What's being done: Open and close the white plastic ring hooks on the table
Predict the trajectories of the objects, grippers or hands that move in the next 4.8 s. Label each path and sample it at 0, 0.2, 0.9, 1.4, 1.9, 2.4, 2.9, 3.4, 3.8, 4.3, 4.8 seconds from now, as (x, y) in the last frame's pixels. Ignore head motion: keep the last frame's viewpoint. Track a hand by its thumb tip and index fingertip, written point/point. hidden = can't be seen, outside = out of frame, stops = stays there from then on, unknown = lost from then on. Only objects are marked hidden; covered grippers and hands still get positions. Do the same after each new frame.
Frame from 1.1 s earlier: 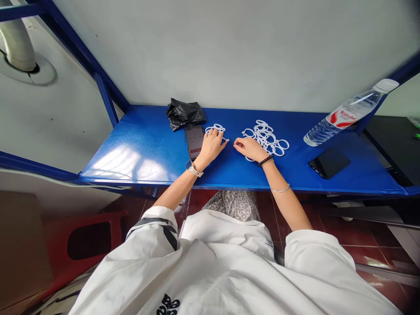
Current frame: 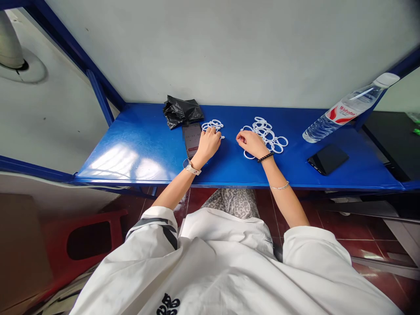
white plastic ring hook: hidden (243, 138) (234, 134) (233, 137) (232, 139) (231, 141) (231, 141) (232, 141) (227, 136) (227, 134) (223, 136)
left hand: (218, 138)/(219, 139) (219, 138)/(220, 139) (232, 143)/(232, 131) (236, 142)/(233, 135) (238, 144)/(228, 143) (238, 145)/(225, 145) (238, 145)/(223, 145) (238, 144)/(224, 145) (229, 141)/(227, 132) (224, 139)/(224, 141) (217, 137)/(221, 138)
right hand: (239, 140)/(237, 142) (241, 139)/(239, 141) (234, 135)/(230, 132) (231, 137)/(235, 133) (232, 132)/(233, 134) (233, 134)/(235, 136) (232, 134)/(235, 136) (231, 133)/(235, 137) (232, 134)/(233, 136) (235, 136)/(233, 138) (243, 131)/(240, 134)

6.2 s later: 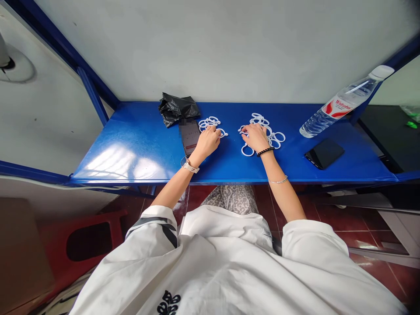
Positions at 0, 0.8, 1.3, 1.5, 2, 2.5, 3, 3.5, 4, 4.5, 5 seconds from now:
white plastic ring hook: (243, 129) (243, 129) (247, 120) (245, 119) (233, 129) (232, 135) (231, 137) (234, 138) stops
left hand: (216, 137)/(219, 138) (216, 135)/(219, 138) (214, 133)/(216, 135) (214, 133)/(216, 134) (223, 135)/(225, 131) (229, 134)/(227, 137) (229, 136)/(227, 140) (229, 134)/(226, 141) (229, 129)/(223, 134) stops
right hand: (242, 133)/(240, 133) (243, 130)/(241, 133) (246, 124)/(243, 125) (245, 124)/(242, 125) (234, 131)/(232, 133) (233, 131)/(232, 131) (231, 133)/(229, 134) (230, 138)/(227, 137) (226, 141)/(224, 134) (229, 139)/(224, 131) (229, 138)/(223, 132)

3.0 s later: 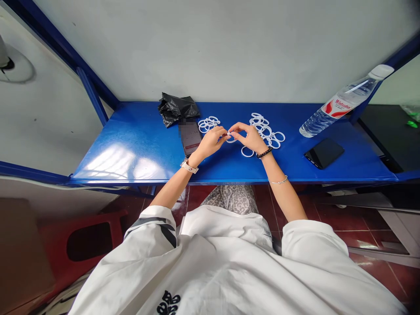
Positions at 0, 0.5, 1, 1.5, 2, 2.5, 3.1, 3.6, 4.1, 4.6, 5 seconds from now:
left hand: (229, 136)/(227, 140) (229, 134)/(225, 141) (228, 129)/(223, 134) (227, 130)/(223, 131) (226, 131)/(226, 132) (226, 131)/(226, 133) (231, 134)/(227, 141) (231, 131)/(225, 141) (235, 134)/(230, 135) stops
right hand: (231, 133)/(229, 134) (230, 138)/(227, 137) (226, 141)/(224, 134) (228, 139)/(224, 131) (228, 138)/(223, 132) (228, 139)/(223, 132) (224, 140)/(226, 131) (231, 129)/(229, 132) stops

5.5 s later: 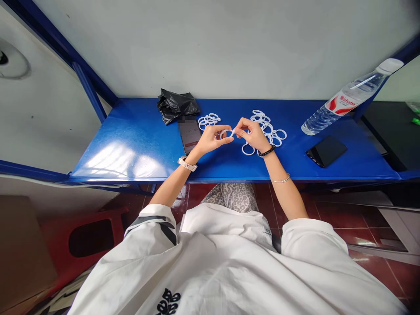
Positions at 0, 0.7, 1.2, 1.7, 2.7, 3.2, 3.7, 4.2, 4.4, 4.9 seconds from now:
white plastic ring hook: (226, 135) (224, 134) (218, 130) hidden hidden hidden hidden hidden hidden hidden
white plastic ring hook: hidden hidden hidden hidden (247, 134) (243, 129) (234, 134) (231, 132) (229, 131) (227, 127)
white plastic ring hook: hidden hidden hidden hidden hidden (244, 136) (237, 143) stops
left hand: (236, 137)/(233, 134) (227, 137)/(226, 129) (218, 132)/(217, 122) (219, 132)/(217, 122) (221, 134)/(220, 122) (228, 137)/(228, 127) (235, 141)/(232, 131) (235, 139)/(232, 129) (233, 136)/(230, 127) (230, 133)/(230, 118)
right hand: (231, 129)/(236, 133) (234, 128)/(234, 132) (240, 132)/(248, 139) (245, 134)/(244, 134) (244, 134)/(239, 134) (239, 125)/(238, 127) (232, 127)/(234, 128) stops

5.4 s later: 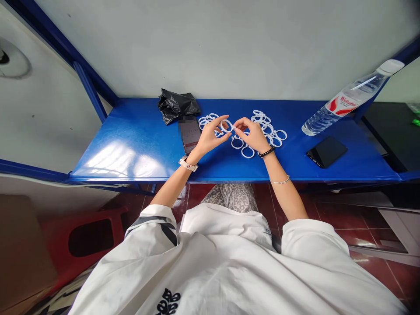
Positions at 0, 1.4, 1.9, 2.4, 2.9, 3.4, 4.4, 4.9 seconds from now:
left hand: (233, 132)/(231, 116) (234, 131)/(229, 122) (233, 134)/(228, 129) (233, 134)/(228, 132) (232, 135)/(227, 132) (232, 136)/(228, 132) (231, 136)/(231, 124) (225, 135)/(224, 126)

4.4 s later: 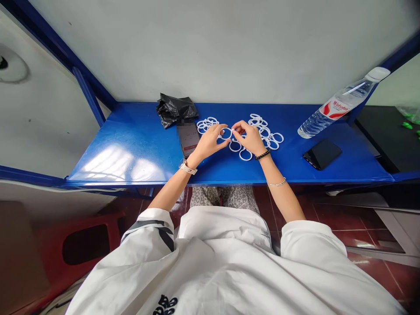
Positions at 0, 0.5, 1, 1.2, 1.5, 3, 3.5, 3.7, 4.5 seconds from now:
left hand: (228, 139)/(228, 128) (222, 138)/(221, 129) (215, 135)/(214, 127) (214, 137)/(214, 126) (215, 137)/(215, 127) (232, 137)/(228, 136) (233, 135)/(227, 137) stops
right hand: (230, 131)/(231, 131) (232, 135)/(232, 137) (225, 149)/(229, 141) (227, 147)/(227, 142) (227, 144)/(226, 142) (228, 131)/(226, 134) stops

